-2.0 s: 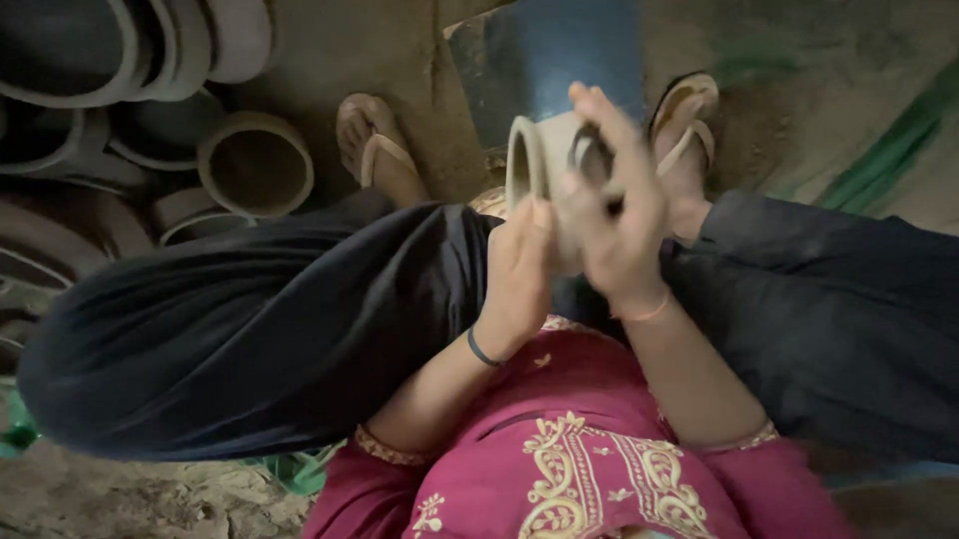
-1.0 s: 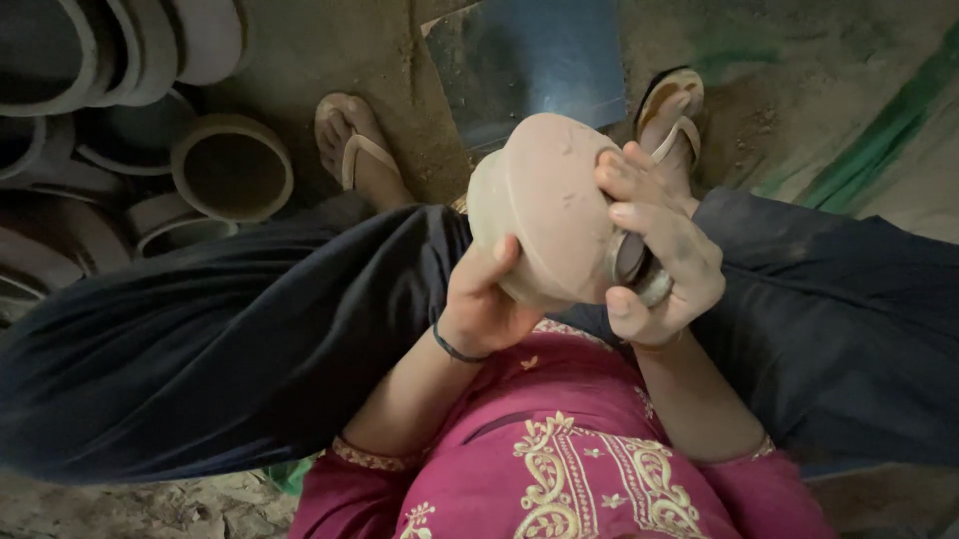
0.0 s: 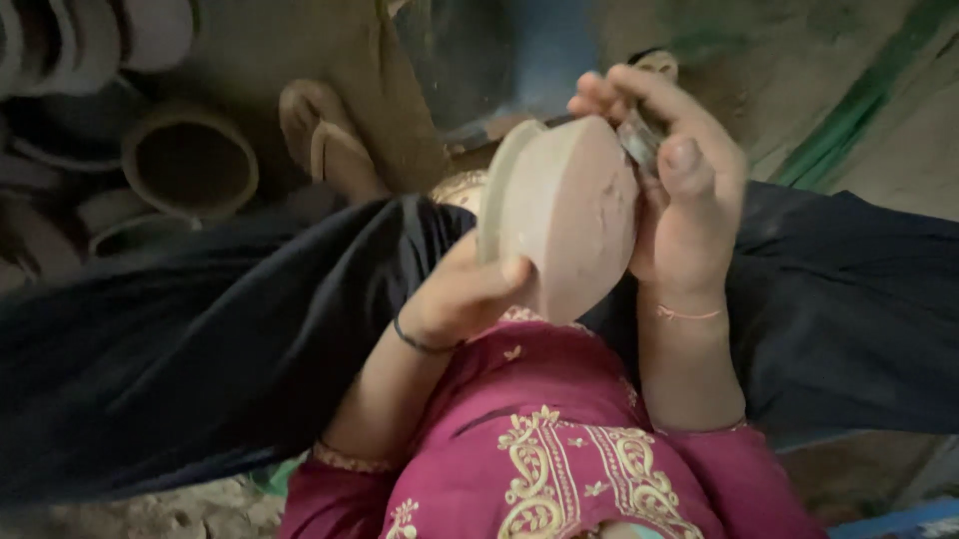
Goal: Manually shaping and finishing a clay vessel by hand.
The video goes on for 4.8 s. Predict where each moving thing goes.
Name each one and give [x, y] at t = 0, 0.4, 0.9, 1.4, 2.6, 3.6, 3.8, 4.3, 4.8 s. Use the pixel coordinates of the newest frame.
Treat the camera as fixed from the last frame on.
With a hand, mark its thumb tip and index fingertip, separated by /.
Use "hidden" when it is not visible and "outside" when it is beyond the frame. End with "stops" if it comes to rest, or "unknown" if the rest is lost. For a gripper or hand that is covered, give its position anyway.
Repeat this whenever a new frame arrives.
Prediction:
small clay pot: [559, 219] [530, 213] [525, 212] [523, 207] [531, 221] [529, 214] [530, 210] [515, 200] [550, 214]
metal ring scraper: [641, 145] [625, 290] [630, 289] [617, 250] [622, 303] [625, 292] [611, 279] [605, 272] [679, 162]
left hand: [515, 263]/[571, 205] [450, 213]/[520, 182] [493, 278]/[542, 209] [573, 301]/[591, 274] [518, 309]/[555, 237] [485, 262]/[537, 193] [535, 300]/[564, 244] [432, 202]/[494, 161] [510, 294]/[552, 212]
right hand: [687, 148]/[625, 87] [589, 308]/[607, 227] [608, 309]/[617, 224] [612, 278]/[599, 183] [629, 349]/[612, 260] [600, 319]/[604, 243] [603, 310]/[595, 230] [573, 308]/[583, 205] [746, 185]/[653, 110]

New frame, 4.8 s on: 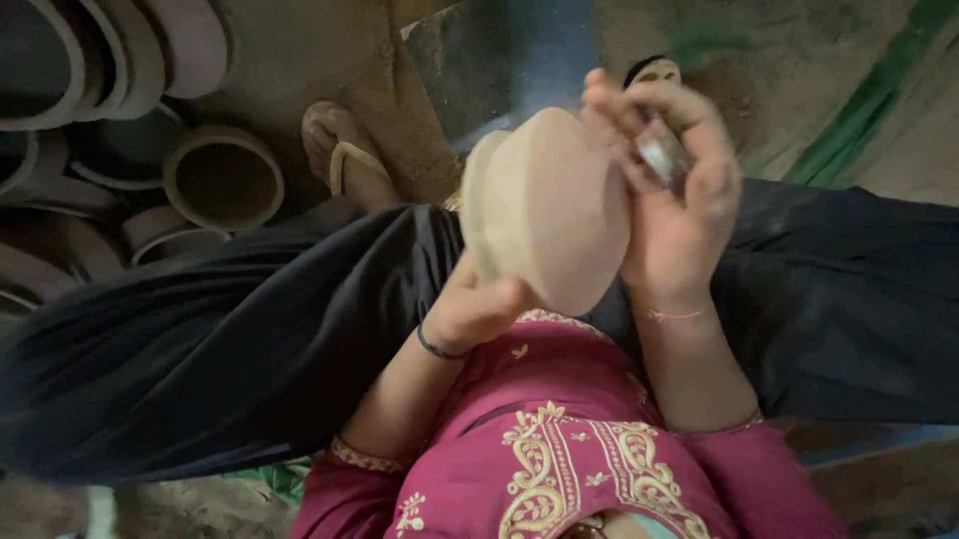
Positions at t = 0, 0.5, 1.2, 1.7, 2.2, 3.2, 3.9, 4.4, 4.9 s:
small clay pot: [547, 210] [522, 216] [609, 127] [656, 78] [700, 124] [638, 77] [564, 169] [534, 232] [536, 219]
metal ring scraper: [661, 153] [618, 285] hidden hidden hidden hidden [645, 158] [609, 258] [584, 224]
left hand: [513, 289]/[554, 212] [494, 278]/[543, 195] [585, 248]/[564, 177] [562, 231]/[539, 228] [646, 282]/[610, 228] [626, 263]/[599, 248] [496, 140]/[524, 130] [478, 171]/[534, 173] [495, 163]/[529, 190]
right hand: [721, 168]/[636, 108] [587, 301]/[588, 229] [675, 82]/[631, 70] [659, 80]/[598, 70] [518, 51]/[466, 39] [557, 108]/[558, 31] [652, 162]/[679, 82] [567, 285]/[575, 208] [543, 254]/[542, 175]

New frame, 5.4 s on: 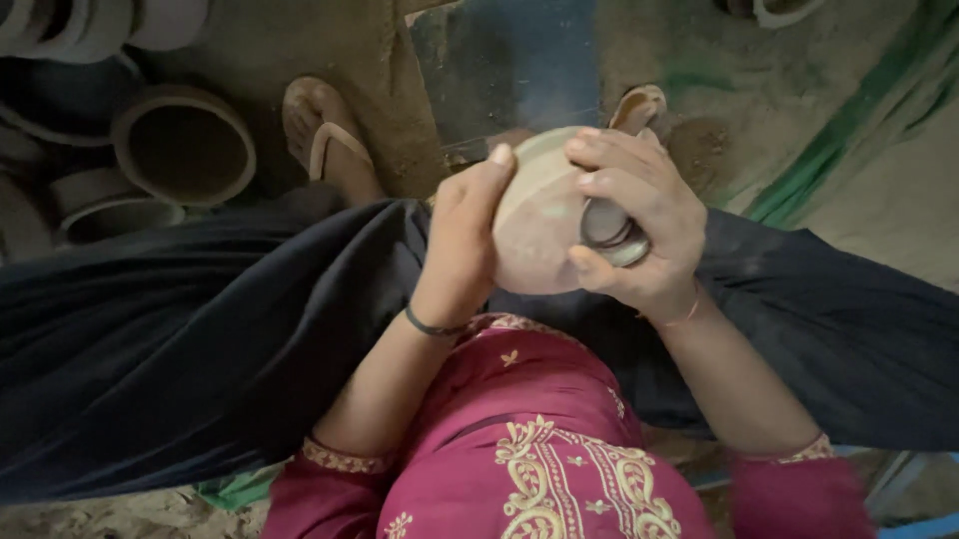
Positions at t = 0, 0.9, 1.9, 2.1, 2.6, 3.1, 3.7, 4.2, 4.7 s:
small clay pot: [557, 211] [556, 209] [559, 204] [560, 199] [561, 200] [572, 193] [540, 183] [531, 200] [525, 200]
metal ring scraper: [616, 234] [599, 246] [576, 250] [554, 242] [569, 252] [648, 150] [587, 247] hidden hidden
left hand: [495, 153]/[539, 157] [489, 157]/[531, 160] [498, 157]/[536, 172] [498, 167]/[540, 175] [493, 159]/[534, 170] [497, 150]/[545, 156] [467, 149]/[515, 142] [497, 182]/[533, 178] [480, 170]/[516, 172]
right hand: [565, 252]/[588, 179] [560, 260]/[590, 192] [534, 257]/[563, 200] [514, 247]/[542, 195] [529, 254]/[555, 201] [666, 163]/[633, 119] [540, 272]/[565, 204] [545, 176]/[560, 129] [523, 161]/[532, 114]

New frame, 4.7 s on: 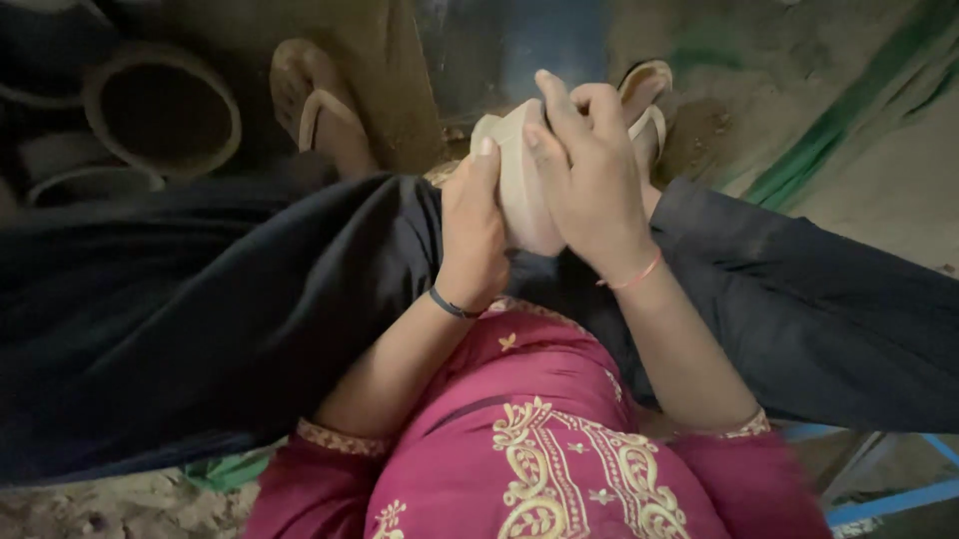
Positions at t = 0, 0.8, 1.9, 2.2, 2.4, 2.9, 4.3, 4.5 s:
small clay pot: [530, 177] [527, 178] [576, 152] [506, 129] [513, 125] [506, 142] [506, 143] [516, 149]
metal ring scraper: hidden [566, 204] [547, 190] [541, 185] [541, 185] [518, 202] [513, 177] [548, 162]
left hand: [485, 143]/[522, 146] [458, 136]/[498, 129] [558, 211]/[555, 191] [440, 94]/[475, 87] [447, 111]/[485, 111] [446, 115]/[484, 109] [443, 120]/[472, 109] [466, 125]/[503, 116]
right hand: [532, 135]/[543, 83] [526, 208]/[548, 148] [598, 41]/[547, 43] [500, 196]/[536, 112] [509, 179]/[543, 109] [490, 207]/[509, 137] [492, 175]/[510, 109] [521, 131]/[533, 72]

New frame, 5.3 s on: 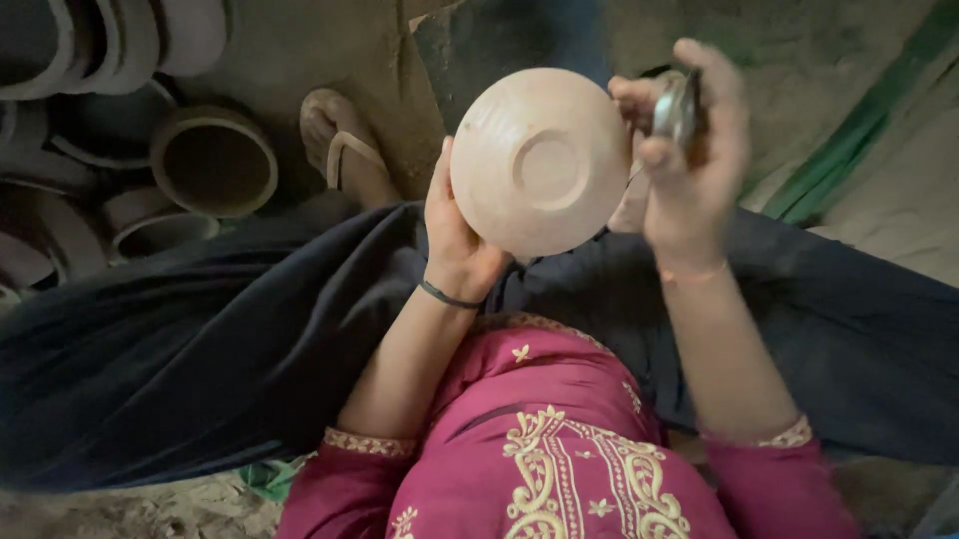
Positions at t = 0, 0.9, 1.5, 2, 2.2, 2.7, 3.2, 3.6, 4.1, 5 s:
small clay pot: [541, 162] [521, 185] [542, 206] [552, 208] [556, 210] [557, 212] [538, 209] [526, 197] [557, 217] [579, 202]
metal ring scraper: [673, 109] [576, 202] [562, 254] [583, 258] [559, 245] [565, 229] [568, 230] [587, 227] [607, 188] [574, 243]
left hand: [447, 141]/[499, 121] [470, 143]/[517, 142] [499, 150]/[540, 166] [509, 156]/[540, 168] [525, 173]/[551, 179] [529, 167]/[553, 176] [518, 157]/[555, 181] [489, 147]/[542, 149] [508, 181]/[582, 194] [544, 209]/[595, 219]
right hand: [650, 160]/[678, 61] [553, 214]/[566, 146] [541, 265]/[541, 206] [558, 264]/[568, 216] [537, 253]/[540, 209] [547, 241]/[546, 184] [554, 238]/[549, 190] [564, 242]/[566, 182] [596, 179]/[580, 137] [543, 250]/[557, 189]

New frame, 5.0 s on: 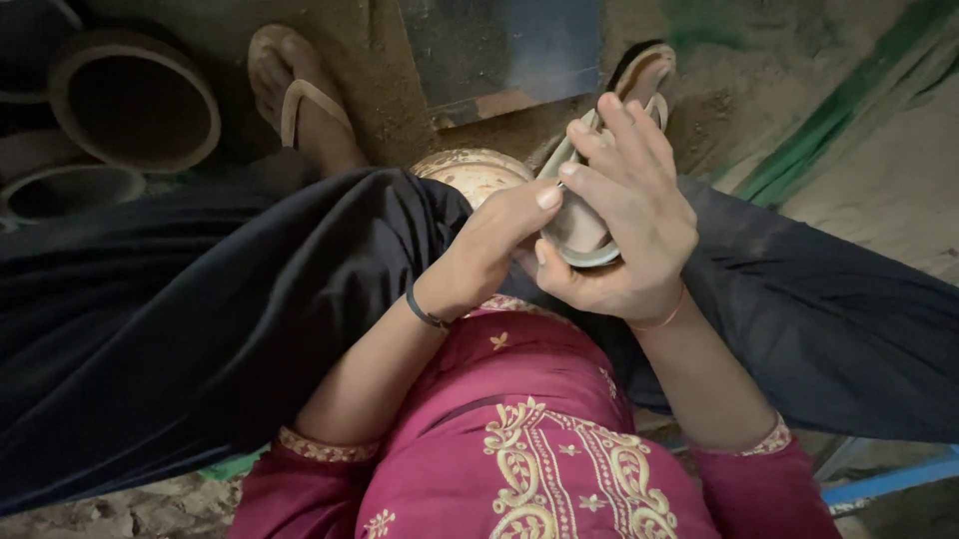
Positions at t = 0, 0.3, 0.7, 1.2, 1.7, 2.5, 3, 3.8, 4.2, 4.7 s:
small clay pot: [587, 183] [586, 184] [567, 178] [562, 184] [544, 187] [542, 169] [537, 181] [572, 211] [546, 173] [531, 172]
metal ring scraper: [583, 229] [589, 229] [575, 225] [553, 236] [534, 271] [522, 258] [515, 268] [569, 163] [597, 109] [544, 201]
left hand: [547, 187]/[597, 201] [550, 198]/[576, 221] [492, 185]/[588, 174] [475, 133]/[593, 153] [472, 123]/[575, 148] [452, 132]/[570, 149] [454, 123]/[566, 148] [555, 279]/[539, 263] [543, 192]/[564, 189] [476, 141]/[548, 147]
right hand: [545, 233]/[571, 167] [548, 234]/[573, 171] [547, 225]/[571, 156] [524, 229]/[552, 167] [502, 276]/[539, 207] [511, 270]/[529, 198] [503, 279]/[519, 217] [592, 125]/[573, 131] [573, 120]/[577, 75] [530, 229]/[551, 141]

